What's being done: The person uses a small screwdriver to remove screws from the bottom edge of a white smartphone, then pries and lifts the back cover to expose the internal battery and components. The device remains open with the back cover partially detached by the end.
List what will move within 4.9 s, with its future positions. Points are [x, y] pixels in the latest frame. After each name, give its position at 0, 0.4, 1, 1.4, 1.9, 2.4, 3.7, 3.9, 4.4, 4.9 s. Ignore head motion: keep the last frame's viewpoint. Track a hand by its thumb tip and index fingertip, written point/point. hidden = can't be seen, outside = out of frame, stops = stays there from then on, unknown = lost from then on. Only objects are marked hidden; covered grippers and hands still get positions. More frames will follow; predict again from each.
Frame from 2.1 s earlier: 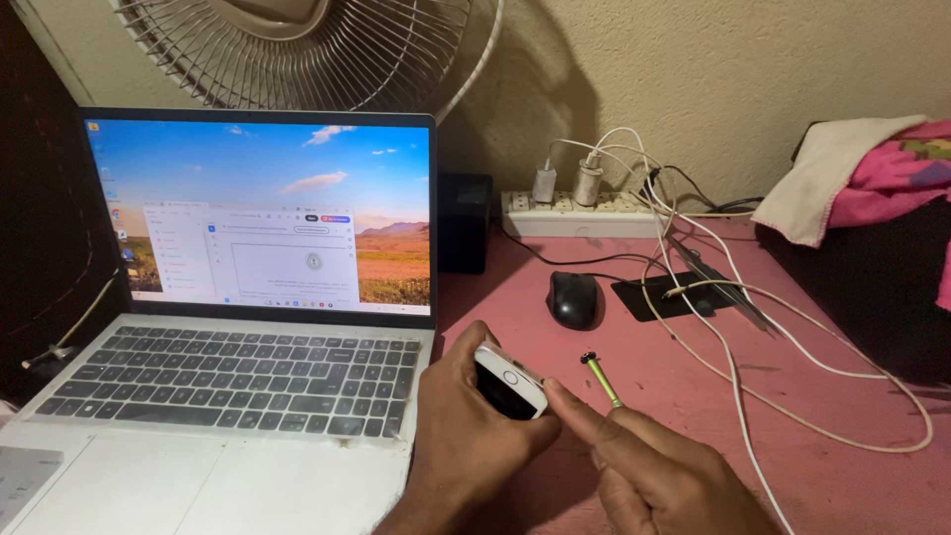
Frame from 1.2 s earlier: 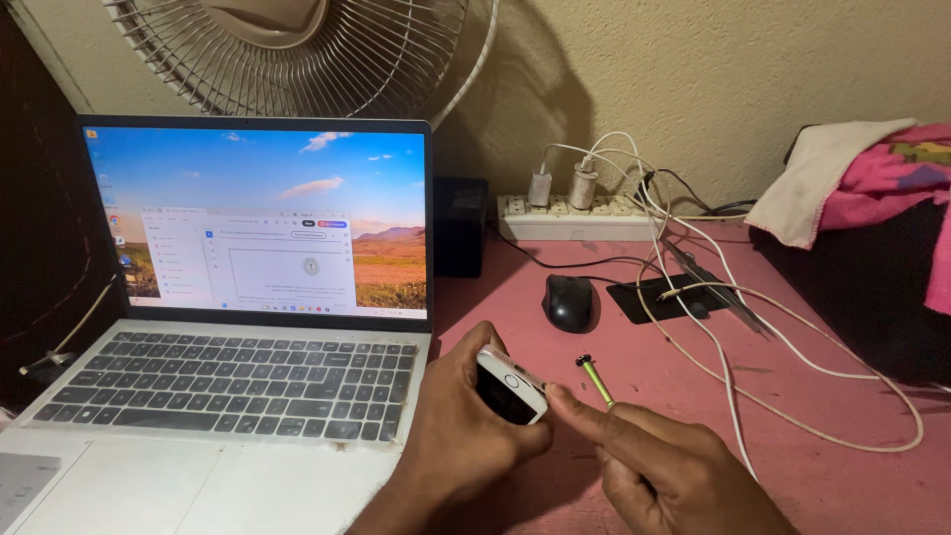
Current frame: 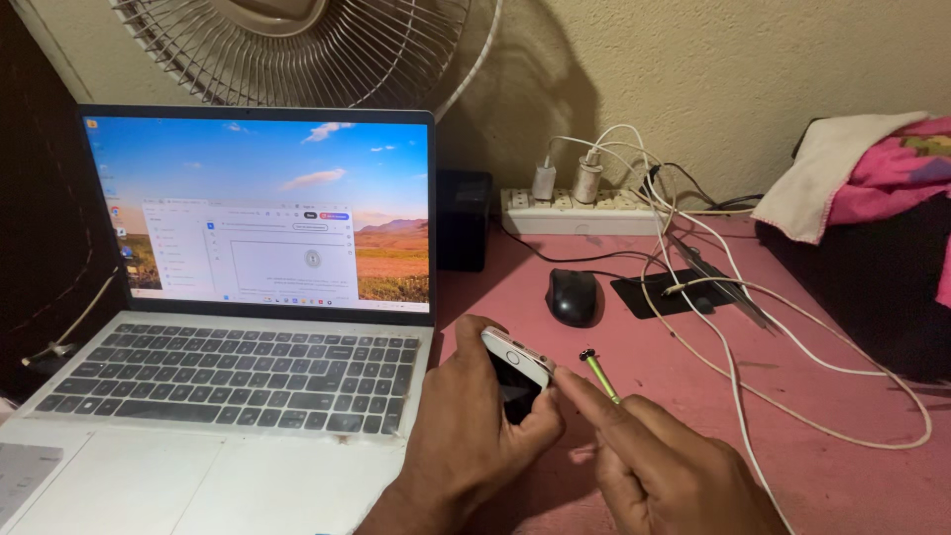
left hand: [546, 390]/[497, 340] [559, 398]/[505, 344] [554, 404]/[503, 342] [554, 397]/[501, 344] [559, 404]/[509, 346] [560, 400]/[507, 348] [555, 390]/[514, 356] [551, 397]/[513, 359] [564, 396]/[518, 356] [576, 393]/[534, 355]
right hand: [615, 450]/[575, 375] [610, 439]/[577, 373] [613, 440]/[571, 371] [621, 440]/[578, 372] [635, 441]/[594, 373] [641, 444]/[593, 372] [597, 437]/[568, 372] [594, 436]/[568, 374] [606, 443]/[571, 380] [605, 437]/[570, 384]

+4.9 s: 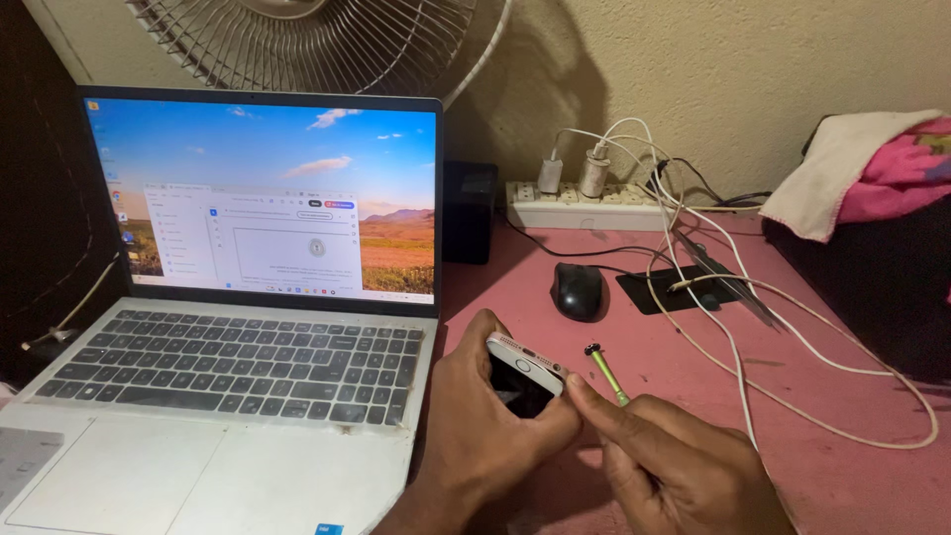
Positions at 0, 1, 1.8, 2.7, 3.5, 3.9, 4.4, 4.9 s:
white and rose-gold smartphone: [525, 376] [529, 380] [522, 373] [598, 455] [538, 406] [554, 385] [533, 386] [540, 375]
small screwdriver with dark green handle: hidden [656, 466] hidden hidden [648, 417] [659, 446] [657, 443] [662, 438]
left hand: [579, 388]/[537, 349] [588, 392]/[548, 354] [568, 391]/[529, 359] [616, 433]/[574, 389] [524, 342]/[494, 295] [540, 373]/[521, 294] [521, 383]/[494, 283] [525, 379]/[489, 291]
right hand: [607, 432]/[573, 379] [603, 428]/[586, 382] [605, 437]/[586, 374] [620, 438]/[598, 393] [608, 413]/[587, 377] [607, 477]/[568, 389] [597, 443]/[571, 376] [612, 432]/[580, 377]

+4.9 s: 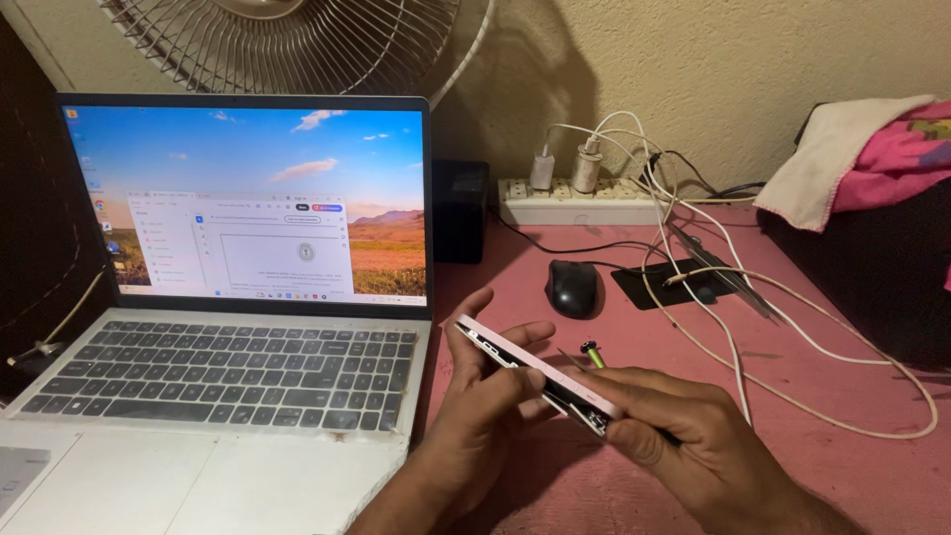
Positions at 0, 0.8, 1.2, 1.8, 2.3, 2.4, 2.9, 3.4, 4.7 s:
white and rose-gold smartphone: [538, 374] [524, 358] [526, 371] [525, 385] [520, 375] [520, 375] [543, 357] [562, 386] [563, 399]
small screwdriver with dark green handle: [663, 434] [618, 363] [627, 372] [615, 366] [606, 362] [607, 364] [624, 344] [619, 348] [612, 352]
left hand: [522, 379]/[484, 291] [536, 362]/[479, 322] [532, 373]/[479, 292] [495, 373]/[498, 313] [512, 372]/[484, 295] [511, 374]/[479, 294] [525, 364]/[512, 312] [583, 428]/[567, 339] [593, 421]/[570, 353]
right hand: [612, 430]/[578, 375] [630, 408]/[607, 371] [604, 420]/[594, 371] [599, 435]/[579, 386] [605, 413]/[583, 372] [605, 415]/[581, 372] [635, 389]/[613, 364] [623, 385]/[603, 368] [614, 403]/[583, 358]

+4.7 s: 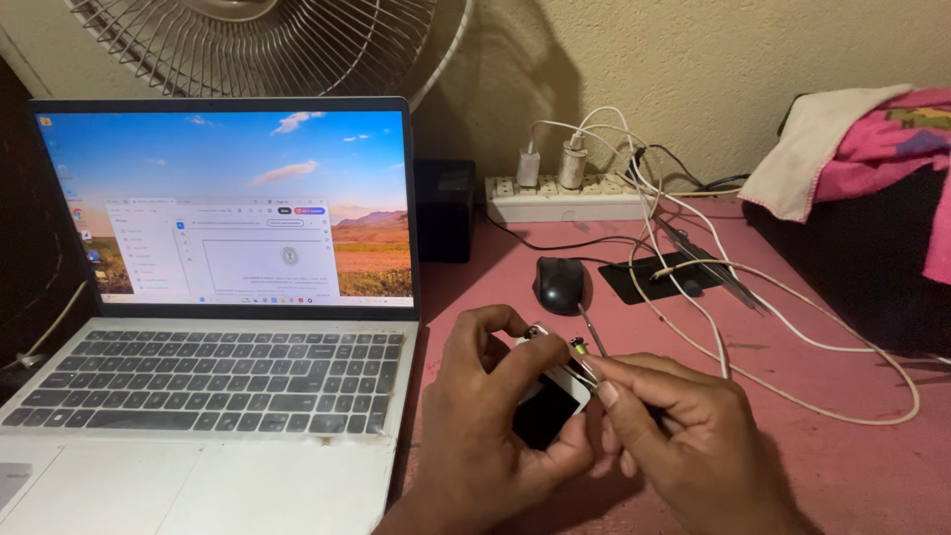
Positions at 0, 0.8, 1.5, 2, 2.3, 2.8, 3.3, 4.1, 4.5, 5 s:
white and rose-gold smartphone: [553, 395] [539, 376] [519, 371] [518, 376] [515, 373] [504, 367] [486, 355] [524, 398] [526, 392] [567, 399]
small screwdriver with dark green handle: [600, 348] hidden hidden hidden [647, 420] [631, 415] [616, 411] hidden hidden hidden
left hand: [582, 417]/[557, 350] [556, 397]/[532, 347] [541, 384]/[520, 341] [544, 383]/[523, 332] [530, 365]/[524, 330] [535, 354]/[508, 322] [507, 362]/[487, 307] [484, 353]/[511, 351] [488, 355]/[517, 374] [483, 366]/[521, 376]
right hand: [604, 398]/[573, 354] [618, 405]/[588, 351] [616, 410]/[563, 350] [616, 421]/[566, 361] [603, 407]/[569, 353] [592, 444]/[565, 366] [569, 409]/[527, 360] [574, 428]/[532, 365] [573, 437]/[541, 370] [597, 459]/[549, 372]

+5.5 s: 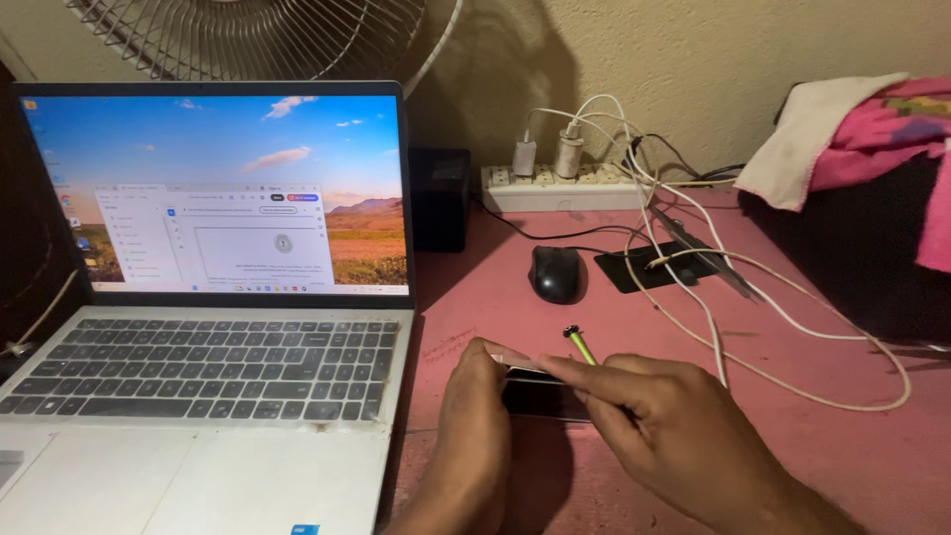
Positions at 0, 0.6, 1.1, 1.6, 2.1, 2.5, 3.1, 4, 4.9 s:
white and rose-gold smartphone: [547, 391] [542, 389] [564, 387] [560, 382] [564, 396] [569, 396] [543, 392] [562, 401] [563, 392]
left hand: [479, 359]/[509, 376] [484, 361]/[516, 378] [478, 353]/[515, 348] [478, 353]/[474, 330] [492, 363]/[518, 374] [499, 366]/[523, 375] [489, 358]/[512, 375] [510, 371]/[530, 369] [516, 373]/[534, 373]
right hand: [588, 400]/[545, 357] [590, 418]/[552, 362] [591, 435]/[550, 358] [575, 435]/[548, 356] [574, 364]/[524, 370] [584, 370]/[546, 372] [594, 389]/[557, 382] [583, 382]/[537, 370] [598, 383]/[559, 385]

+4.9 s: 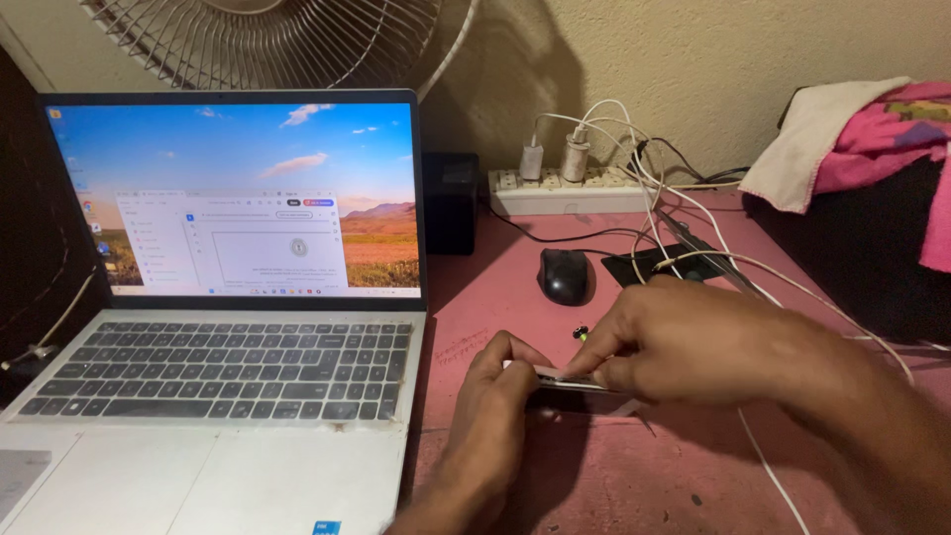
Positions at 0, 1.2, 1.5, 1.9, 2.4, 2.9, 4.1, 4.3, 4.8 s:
white and rose-gold smartphone: [572, 392] [570, 389] [564, 388] [567, 383] [556, 386] [533, 373] [497, 363] stops
small screwdriver with dark green handle: hidden [637, 411] [636, 413] [655, 412] [678, 410] [668, 395] hidden hidden [635, 382]
left hand: [526, 374]/[543, 374] [531, 372]/[540, 368] [541, 377]/[510, 323] [533, 373]/[541, 332] [534, 373]/[499, 333] [498, 354]/[484, 334] [491, 355]/[453, 325] [492, 356]/[448, 331] [513, 364]/[456, 314]
right hand: [607, 383]/[568, 385] [610, 387]/[577, 381] [613, 387]/[580, 384] [634, 431]/[600, 382] [609, 406]/[579, 383] [613, 395]/[596, 364] [604, 430]/[559, 375] [602, 433]/[568, 374] [593, 399]/[563, 386]

